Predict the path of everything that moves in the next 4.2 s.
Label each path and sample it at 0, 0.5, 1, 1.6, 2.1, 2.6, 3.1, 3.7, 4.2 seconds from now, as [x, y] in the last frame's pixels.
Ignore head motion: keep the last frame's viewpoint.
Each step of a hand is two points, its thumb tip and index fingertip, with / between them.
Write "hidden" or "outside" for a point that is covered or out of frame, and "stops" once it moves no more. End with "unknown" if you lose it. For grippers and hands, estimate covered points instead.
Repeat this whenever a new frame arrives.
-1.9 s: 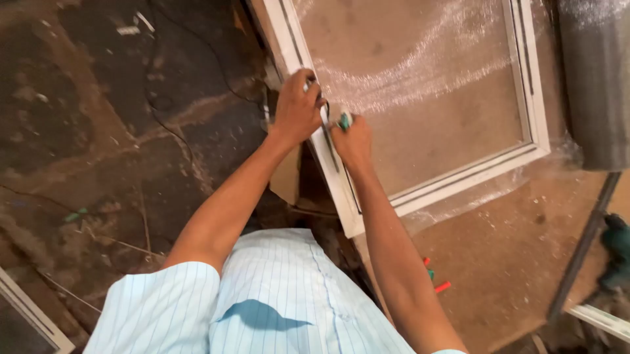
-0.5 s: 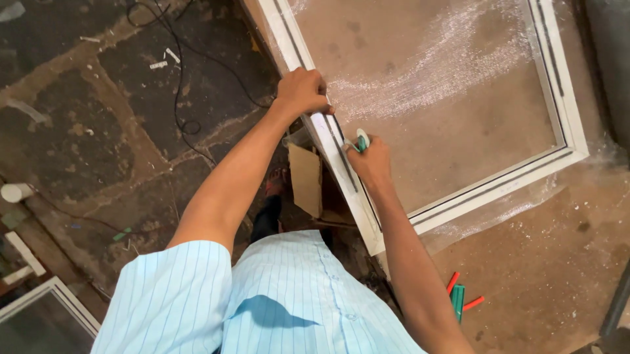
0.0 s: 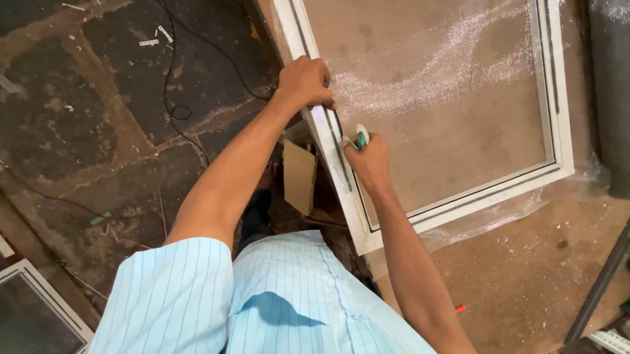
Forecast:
green spline roller with white wheels: [359, 140] [362, 132] [420, 216] [423, 247] [429, 263] [472, 310] [496, 325] [500, 295] [474, 275]
white window frame with mesh: [418, 69] [418, 69] outside outside [379, 47] [417, 113] [419, 118] [428, 120] [436, 130]
black rubber spline cord: [337, 118] [335, 105] [334, 106] [335, 121] [337, 153] [363, 205] stops
red-handled cutting pliers: [460, 309] [460, 309] [460, 309] [460, 309] [460, 309] [441, 327] [441, 313] stops
green utility knife: [440, 314] [440, 314] [440, 314] [440, 314] [440, 314] [440, 337] [446, 325] stops
left hand: [331, 106]/[320, 92] [330, 91]/[321, 82] [328, 103]/[312, 75] [318, 109]/[300, 77] [327, 137]/[288, 88] [349, 174]/[318, 158] [363, 130]/[321, 104] [376, 139]/[362, 115] [355, 147]/[321, 121]
right hand: [345, 140]/[361, 138] [347, 133]/[356, 134] [408, 203]/[415, 208] [410, 232]/[413, 235] [416, 255]/[431, 256] [457, 299]/[477, 301] [489, 298]/[499, 313] [490, 276]/[507, 277] [460, 260]/[464, 254]

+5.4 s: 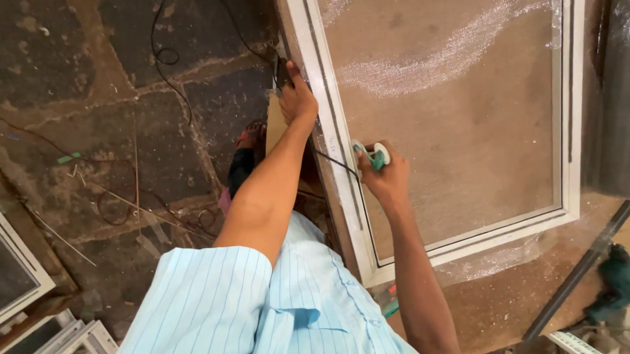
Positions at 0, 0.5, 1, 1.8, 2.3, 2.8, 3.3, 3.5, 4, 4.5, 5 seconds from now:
green spline roller with white wheels: [375, 160] [375, 144] [378, 117] [374, 104] [372, 103] [371, 98] [362, 57] [363, 58] [357, 76] [359, 56] [354, 23]
white window frame with mesh: [438, 69] [451, 67] [451, 45] [431, 11] outside stops
left hand: [291, 62]/[304, 84] [293, 61]/[301, 88] [293, 62]/[297, 84] [290, 52]/[255, 54] [359, 16]/outside [338, 16]/outside [340, 15]/outside [342, 18]/outside outside outside outside
right hand: [360, 153]/[365, 153] [357, 139]/[365, 141] [356, 127]/[365, 132] [352, 115]/[364, 122] [352, 115]/[365, 123] [352, 112]/[367, 120] [347, 76]/[362, 78] [345, 76]/[359, 79] [346, 82]/[362, 79] [344, 70]/[359, 75] [341, 42]/[357, 39]

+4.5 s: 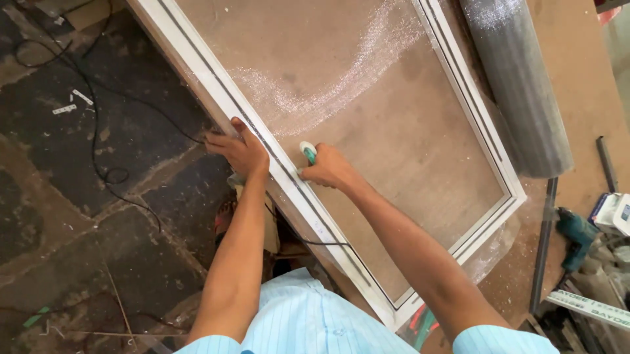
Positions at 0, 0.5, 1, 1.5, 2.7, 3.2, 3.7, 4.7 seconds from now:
green spline roller with white wheels: [310, 155] [296, 130] [289, 114] [298, 125] [277, 97] [268, 81] [255, 63] [241, 45]
left hand: [236, 116]/[207, 132] [232, 116]/[213, 128] [241, 107]/[182, 116] [225, 78]/[177, 69] [186, 68]/[184, 87] [187, 64]/[183, 87] [186, 62]/[189, 88] [194, 62]/[199, 85]
right hand: [303, 172]/[316, 170] [290, 148]/[302, 140] [274, 131]/[287, 134] [281, 139]/[292, 139] [259, 115]/[274, 112] [249, 103]/[261, 100] [240, 88]/[253, 83] [225, 72]/[237, 64]

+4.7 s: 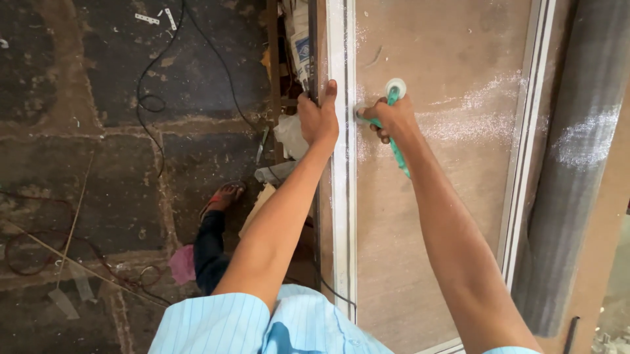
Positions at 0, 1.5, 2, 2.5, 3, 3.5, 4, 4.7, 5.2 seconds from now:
green spline roller with white wheels: [391, 102] outside outside outside outside [371, 339] [366, 337] [364, 319] [368, 288]
white window frame with mesh: [438, 148] [439, 256] [449, 298] [450, 277] stops
black rubber spline cord: [339, 295] [337, 288] [339, 294] [323, 278] [392, 269] [363, 236] [354, 229] [353, 223] [350, 218]
left hand: [334, 84]/[313, 98] [313, 290]/[323, 258] [313, 286]/[315, 264] [294, 276]/[291, 263] [392, 247]/[389, 234] [365, 209]/[360, 194] [354, 199]/[347, 188] [349, 196]/[343, 191] [349, 194]/[341, 187]
right hand: [361, 113]/[376, 114] outside outside outside [392, 349]/[399, 350] [365, 338]/[375, 329] [361, 333]/[367, 324] [358, 315]/[363, 309] [362, 281]/[367, 275]

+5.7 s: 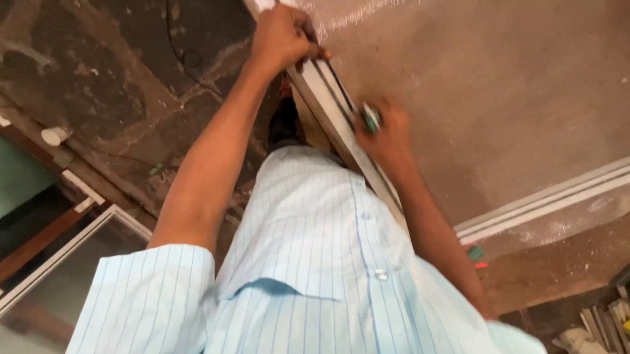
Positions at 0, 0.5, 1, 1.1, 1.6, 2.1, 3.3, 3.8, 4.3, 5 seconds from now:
green spline roller with white wheels: [369, 119] [383, 143] [358, 90] [354, 84] [347, 83] [375, 131] [371, 231] [320, 150] [326, 85] [336, 74]
black rubber spline cord: [334, 74] [337, 79] [332, 66] [330, 61] [317, 51] [304, 57] [298, 25] outside outside outside
left hand: [325, 51]/[308, 43] [329, 53]/[314, 50] [326, 52]/[309, 40] [325, 43]/[307, 37] [315, 46]/[292, 19] [287, 60]/[269, 43] outside outside outside outside
right hand: [358, 113]/[364, 100] [374, 143]/[378, 136] [342, 88]/[351, 81] [338, 82]/[348, 74] [332, 81]/[338, 75] [356, 112]/[365, 113] [362, 203]/[371, 207] [317, 109]/[328, 121] [318, 73]/[327, 65] [324, 77]/[331, 64]

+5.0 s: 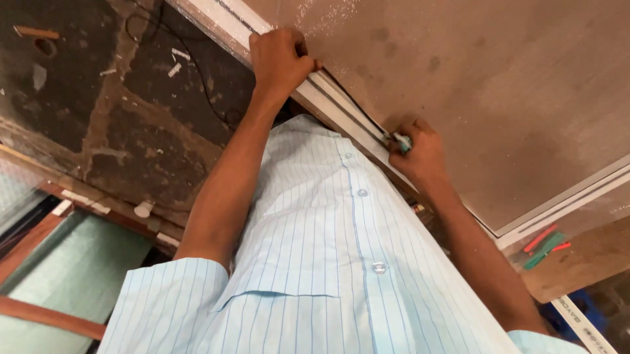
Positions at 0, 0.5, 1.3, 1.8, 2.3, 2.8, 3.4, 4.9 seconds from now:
green spline roller with white wheels: [402, 144] [381, 128] [349, 108] [344, 102] [343, 96] [320, 72] [288, 39] outside
black rubber spline cord: [339, 87] [324, 75] [270, 41] [261, 34] [257, 25] [258, 27] [248, 21] outside
left hand: [318, 59]/[301, 57] [304, 53]/[291, 49] [254, 26]/[232, 28] [232, 15]/[229, 8] [235, 14]/outside [231, 12]/outside [229, 11]/outside outside
right hand: [392, 148]/[395, 136] [371, 127]/[372, 117] [340, 109]/[347, 103] [331, 101]/[337, 93] [327, 93]/[332, 87] [302, 71]/[309, 65] [269, 39]/[279, 29] outside

